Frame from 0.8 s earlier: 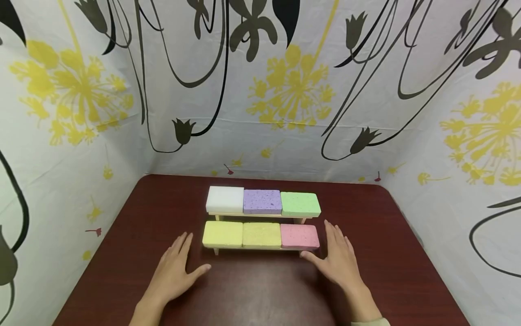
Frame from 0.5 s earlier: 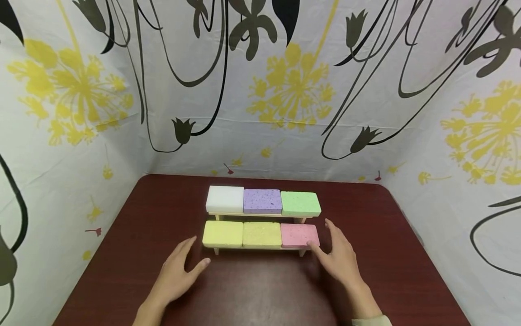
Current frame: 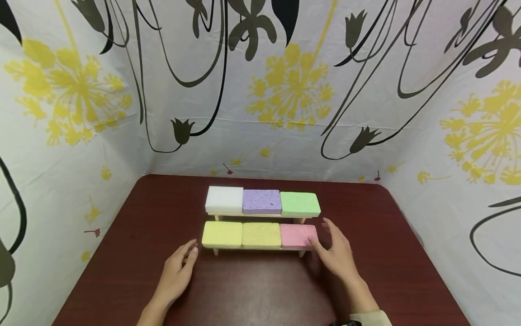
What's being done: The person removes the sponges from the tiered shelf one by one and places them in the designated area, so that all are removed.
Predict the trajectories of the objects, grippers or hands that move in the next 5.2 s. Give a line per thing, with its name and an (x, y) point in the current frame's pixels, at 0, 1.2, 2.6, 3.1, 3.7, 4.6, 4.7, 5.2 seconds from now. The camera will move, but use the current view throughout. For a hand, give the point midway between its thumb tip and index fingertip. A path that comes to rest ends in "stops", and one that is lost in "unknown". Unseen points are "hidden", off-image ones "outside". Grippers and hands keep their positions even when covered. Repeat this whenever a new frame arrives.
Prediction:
green sponge: (300, 204) (300, 204) (300, 204) (304, 203) (318, 205) (337, 211) (336, 212) (333, 215)
left hand: (201, 243) (208, 249) stops
right hand: (321, 228) (322, 212) (312, 204) (316, 205) (330, 207) (350, 213) (349, 214) (345, 216)

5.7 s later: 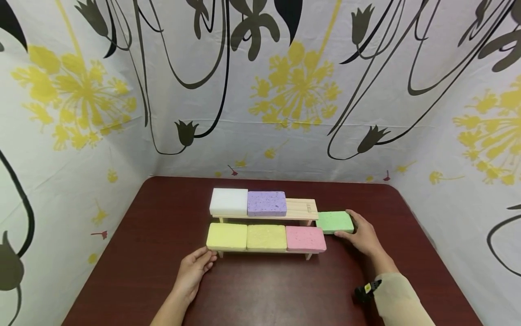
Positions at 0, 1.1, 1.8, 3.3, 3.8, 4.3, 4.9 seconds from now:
purple sponge: (267, 204) (267, 204) (267, 204) (267, 205) (271, 205) (287, 204) (307, 203)
right hand: (346, 221) (338, 203) (313, 201) (280, 203) (285, 204) (301, 203) (320, 204)

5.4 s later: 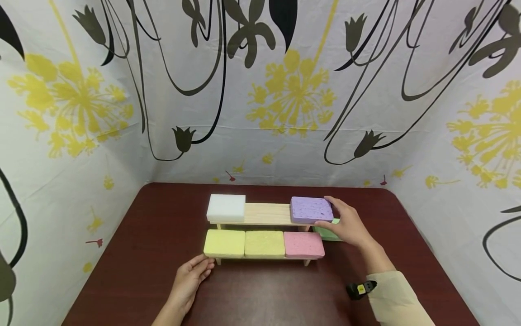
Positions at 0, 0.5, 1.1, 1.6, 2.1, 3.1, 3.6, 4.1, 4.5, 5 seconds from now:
purple sponge: (312, 210) (321, 211) (337, 212) (350, 218) (361, 223) (373, 230) (368, 229) stops
right hand: (325, 210) (334, 211) (350, 213) (362, 219) (374, 224) (386, 232) (385, 229) (383, 215) (371, 211) (348, 204)

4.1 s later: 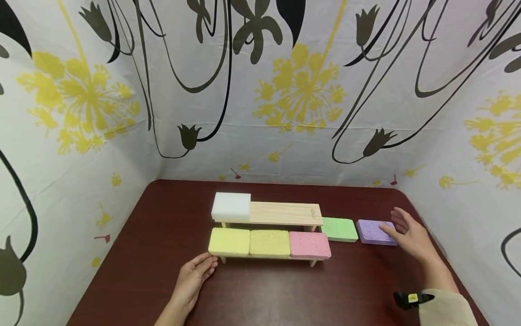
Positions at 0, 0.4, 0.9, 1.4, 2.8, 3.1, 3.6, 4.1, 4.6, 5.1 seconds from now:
white sponge: (231, 206) (231, 206) (231, 206) (231, 206) (231, 206) (231, 206) (231, 206) (231, 206) (238, 206) (251, 207)
right hand: (393, 216) (380, 212) (357, 204) (333, 200) (270, 205) (261, 204) (254, 204) (247, 203) (254, 203) (267, 206)

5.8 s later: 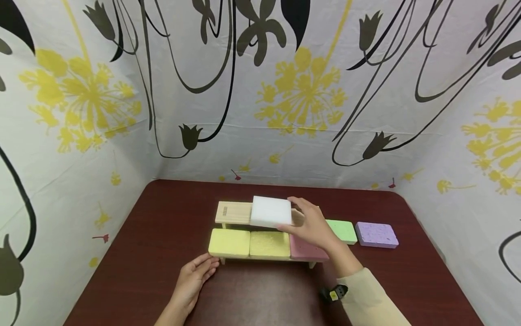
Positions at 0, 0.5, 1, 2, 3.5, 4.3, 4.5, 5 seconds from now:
white sponge: (271, 212) (285, 215) (299, 219) (336, 226) (347, 254) (346, 258) (342, 257) (342, 257)
right hand: (287, 213) (301, 217) (315, 220) (353, 228) (361, 254) (361, 252) (359, 249) (347, 246)

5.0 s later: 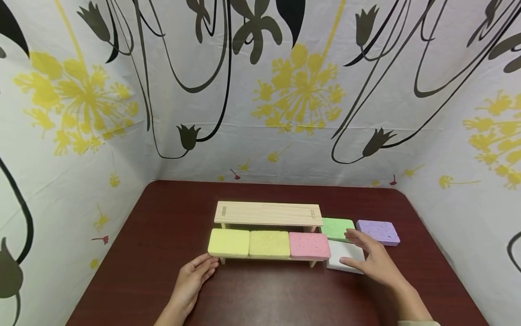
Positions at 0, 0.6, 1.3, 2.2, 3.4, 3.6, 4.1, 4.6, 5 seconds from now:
pink sponge: (309, 245) (309, 245) (309, 245) (318, 245) (357, 251) (365, 254) (380, 257) (393, 260) (392, 261)
right hand: (347, 245) (330, 247) (322, 246) (331, 245) (371, 253) (379, 256) (394, 259) (407, 263) (407, 264)

